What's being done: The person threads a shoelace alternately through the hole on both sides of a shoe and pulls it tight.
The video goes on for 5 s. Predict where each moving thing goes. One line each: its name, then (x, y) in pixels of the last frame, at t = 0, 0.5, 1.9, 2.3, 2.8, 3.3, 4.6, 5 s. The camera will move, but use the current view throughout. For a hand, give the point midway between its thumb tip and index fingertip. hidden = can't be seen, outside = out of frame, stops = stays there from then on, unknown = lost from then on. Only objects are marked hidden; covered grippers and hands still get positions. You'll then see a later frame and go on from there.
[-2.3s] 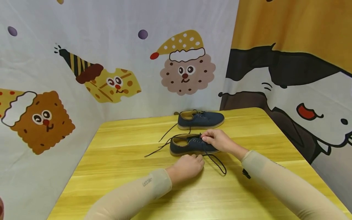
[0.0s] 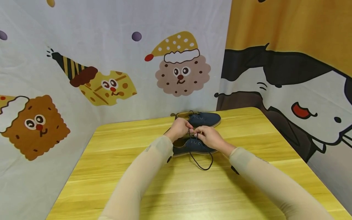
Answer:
black shoelace: (193, 147) (193, 146) (193, 151) (170, 138) (165, 138) (169, 131) (190, 139) (190, 138)
left hand: (193, 131) (193, 135) (186, 138) (139, 145) (113, 146) (121, 107) (190, 140) (190, 140)
right hand: (196, 135) (196, 136) (194, 134) (195, 134) (196, 135) (197, 136) (195, 144) (195, 144)

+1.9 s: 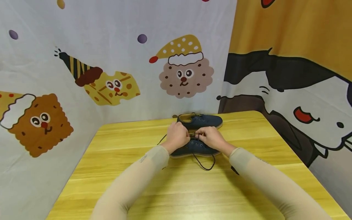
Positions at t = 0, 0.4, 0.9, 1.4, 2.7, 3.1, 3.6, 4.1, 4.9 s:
black shoelace: (195, 153) (172, 139) (167, 139) (172, 132) (192, 140) stops
left hand: (188, 139) (142, 145) (116, 146) (125, 107) (193, 141) stops
right hand: (197, 136) (197, 135) (198, 136) (199, 138) (197, 145) stops

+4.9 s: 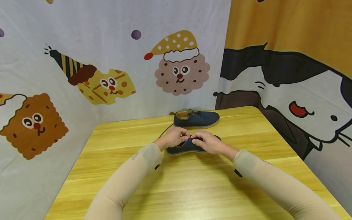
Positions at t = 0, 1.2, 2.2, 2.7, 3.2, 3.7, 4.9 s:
black shoelace: (189, 138) (159, 147) (159, 148) (161, 153) (167, 154) (166, 147) (184, 141)
left hand: (190, 139) (194, 143) (127, 153) (118, 174) (141, 152) (141, 144) (186, 138)
right hand: (193, 142) (193, 142) (193, 142) (193, 142) (193, 142) (193, 138) (190, 133)

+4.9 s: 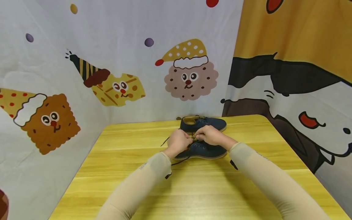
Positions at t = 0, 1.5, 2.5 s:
black shoelace: (190, 145) (191, 143) (175, 146)
left hand: (192, 143) (186, 134) (134, 135)

